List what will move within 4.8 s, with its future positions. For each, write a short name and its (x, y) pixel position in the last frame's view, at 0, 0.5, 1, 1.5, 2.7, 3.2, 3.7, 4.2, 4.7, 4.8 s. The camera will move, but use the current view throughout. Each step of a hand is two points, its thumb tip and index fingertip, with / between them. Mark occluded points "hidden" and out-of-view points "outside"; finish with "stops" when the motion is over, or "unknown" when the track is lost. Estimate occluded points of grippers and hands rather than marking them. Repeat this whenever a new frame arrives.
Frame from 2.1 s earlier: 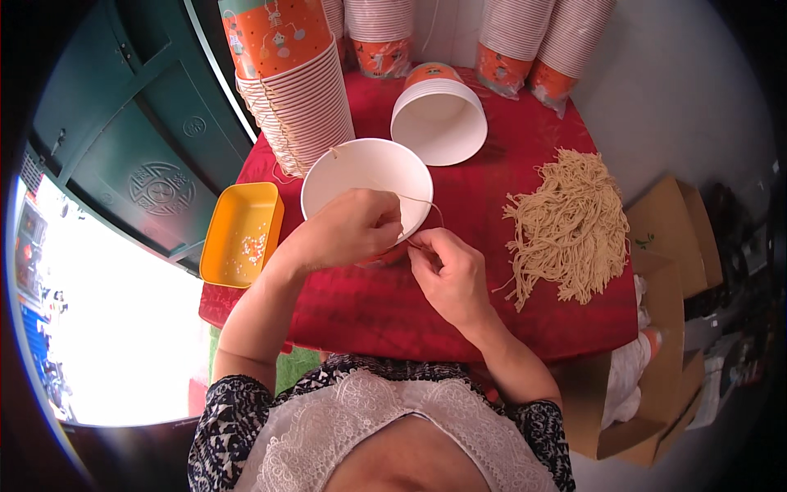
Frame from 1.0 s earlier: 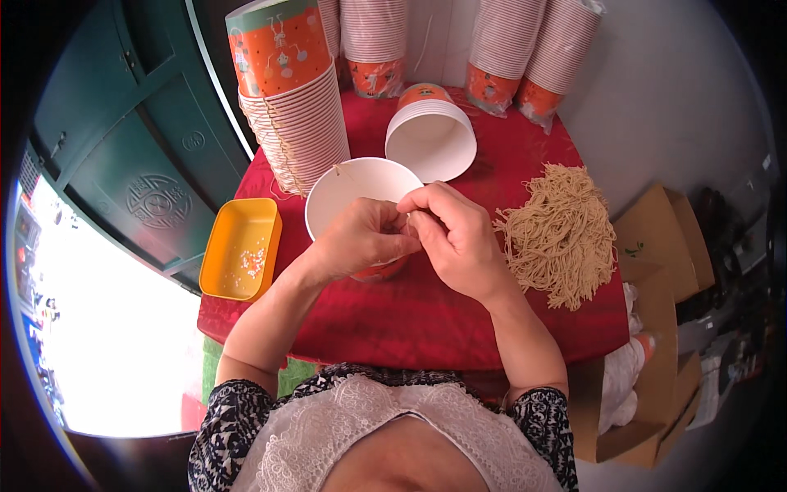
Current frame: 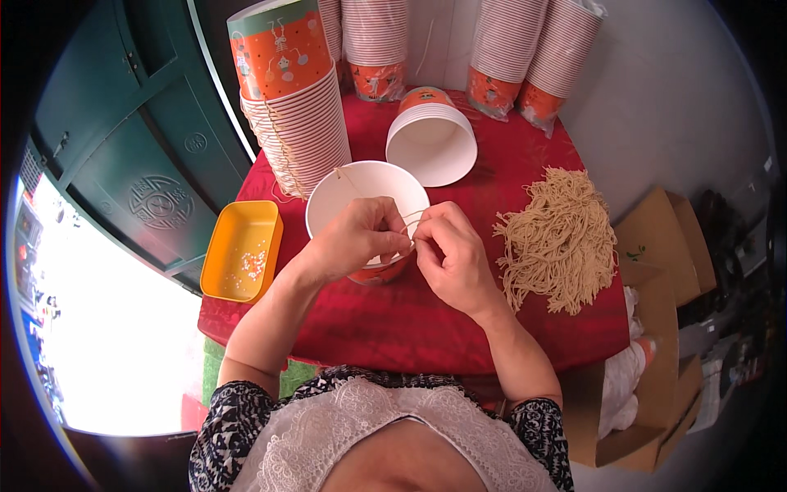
orange paper bucket: (368, 218) (365, 218) (366, 214) (365, 212) (359, 205) (367, 215) (368, 213) (375, 217) stops
piece of tan twine: (413, 214) (413, 212) (413, 213) (411, 212) (409, 229) (415, 228) (412, 231) (395, 223) (374, 207) (375, 207)
left hand: (404, 245)/(398, 241) (403, 246)/(397, 242) (398, 237)/(398, 229) (399, 243)/(396, 236) (385, 226)/(382, 229) (395, 235)/(391, 238) (394, 235)/(391, 232) (393, 265)/(396, 258) (398, 253)/(400, 245) (400, 248)/(403, 242)
right hand: (419, 244)/(424, 240) (421, 241)/(421, 234) (419, 238)/(418, 232) (414, 248)/(412, 236) (419, 267)/(423, 259) (416, 264)/(418, 254) (417, 258)/(421, 253) (415, 252)/(420, 250) (410, 259)/(412, 253) (409, 261)/(411, 256)

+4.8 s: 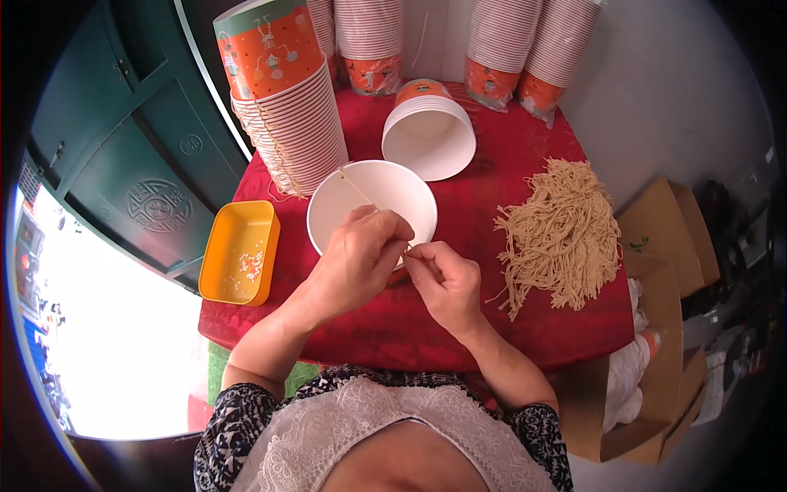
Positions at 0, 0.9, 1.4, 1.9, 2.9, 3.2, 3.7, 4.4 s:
orange paper bucket: (371, 214) (371, 214) (372, 216) (377, 226) (208, 177) (149, 113) (181, 23) (261, 12)
piece of tan twine: (371, 204) (422, 222) (436, 214) (385, 195) (270, 234) (146, 183) (200, 84) (258, 79)
left hand: (397, 247)/(400, 240) (392, 259)/(392, 257) (389, 264)/(391, 267) (338, 260)/(336, 252) (162, 234)/(156, 233) (108, 142)/(104, 144) (121, 42)/(125, 41) outside
right hand: (407, 259)/(410, 254) (425, 249)/(430, 237) (436, 242)/(446, 245) (444, 248)/(431, 210) (442, 244)/(444, 220) (438, 244)/(432, 233) (421, 259)/(417, 255) (409, 271)/(406, 270)

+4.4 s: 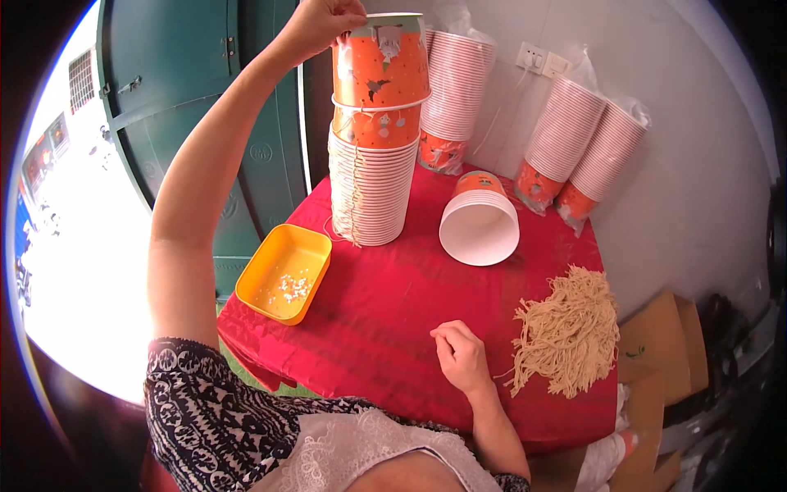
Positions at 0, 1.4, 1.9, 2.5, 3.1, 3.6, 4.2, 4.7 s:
orange paper bucket: (380, 64) (383, 96) (384, 99) stops
piece of tan twine: (358, 124) (359, 153) (359, 157) hidden hidden hidden hidden hidden
orange paper bucket: (480, 232) (480, 232) (480, 232) (480, 232) (476, 231) (475, 235) (486, 261) (453, 267)
left hand: (358, 18)/(358, 21) (372, 59)/(369, 58) (368, 62)/(364, 62) (447, 175)/(436, 177) (443, 226)/(431, 226) (437, 229)/(436, 220) (433, 274)/(442, 233) (439, 312)/(444, 232)
right hand: (438, 335)/(437, 333) (440, 339)/(437, 337) (438, 340)/(436, 339) (457, 325)/(456, 319) (504, 244)/(515, 247) (510, 251)/(514, 244) (519, 288)/(523, 262) (484, 303)/(478, 287)

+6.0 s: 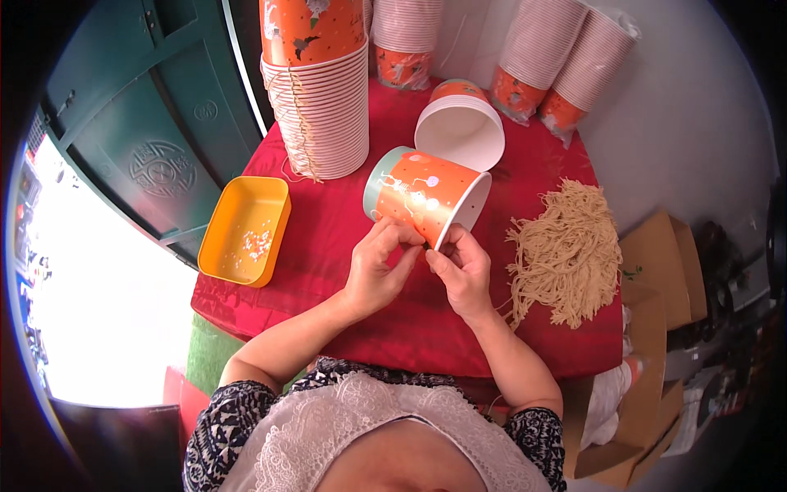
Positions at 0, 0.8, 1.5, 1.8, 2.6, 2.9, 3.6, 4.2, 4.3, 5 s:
left hand: (416, 250)/(415, 242) (412, 246)/(408, 241) (237, 214)/(234, 215) (229, 214)/(225, 218) (428, 317)/(440, 304) (470, 336)/(475, 325) (504, 319)/(504, 311) (535, 267)/(532, 258) (540, 270)/(536, 257) (562, 269)/(562, 282)
right hand: (428, 250)/(432, 242) (419, 255)/(428, 248) (459, 251)/(456, 236) (565, 273)/(569, 264) (584, 277)/(586, 266) (590, 266)/(585, 257) (588, 244)/(585, 245) (590, 267)/(585, 265) (592, 278)/(588, 276) (557, 328)/(546, 322)

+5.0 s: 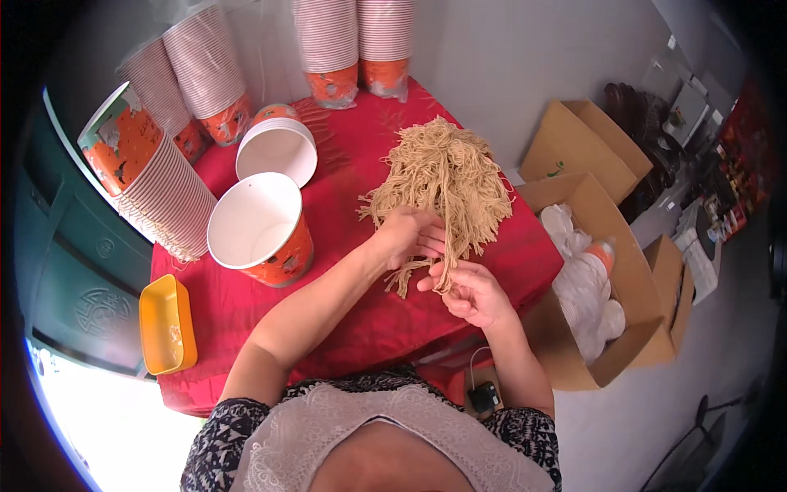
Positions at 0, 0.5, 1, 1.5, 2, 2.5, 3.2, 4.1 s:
left hand: (433, 212)/(442, 223) (444, 222)/(436, 227) (452, 240)/(440, 226) (448, 238)/(446, 247) (446, 180)/(441, 190) (435, 174)/(438, 178) (425, 191)/(430, 201) (414, 337)/(423, 327)
right hand: (453, 270)/(436, 270) (468, 253)/(461, 249) (450, 182)/(448, 192) (450, 187)/(449, 190) (451, 195)/(450, 196) (465, 186)/(465, 185) (486, 188)/(470, 185) (502, 237)/(504, 224)

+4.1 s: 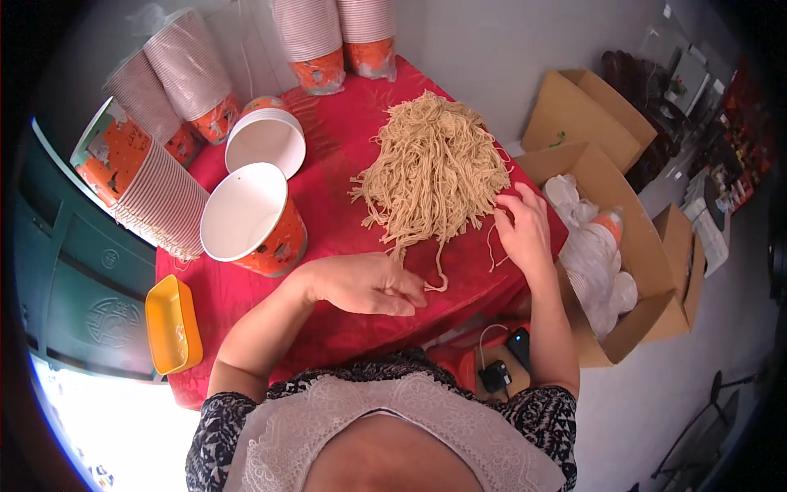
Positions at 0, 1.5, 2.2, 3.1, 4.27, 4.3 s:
piece of tan twine: hidden hidden hidden (443, 244) (366, 257) (364, 257)
left hand: (411, 318)/(421, 307) (396, 209)/(393, 222) (418, 179)/(422, 186) (394, 183)/(392, 189) (315, 301)/(321, 302) (314, 304)/(320, 307)
right hand: (501, 210)/(502, 196) (424, 170)/(436, 182) (431, 199)/(430, 201) (447, 232)/(437, 236) (372, 258)/(371, 252) (368, 257)/(367, 252)

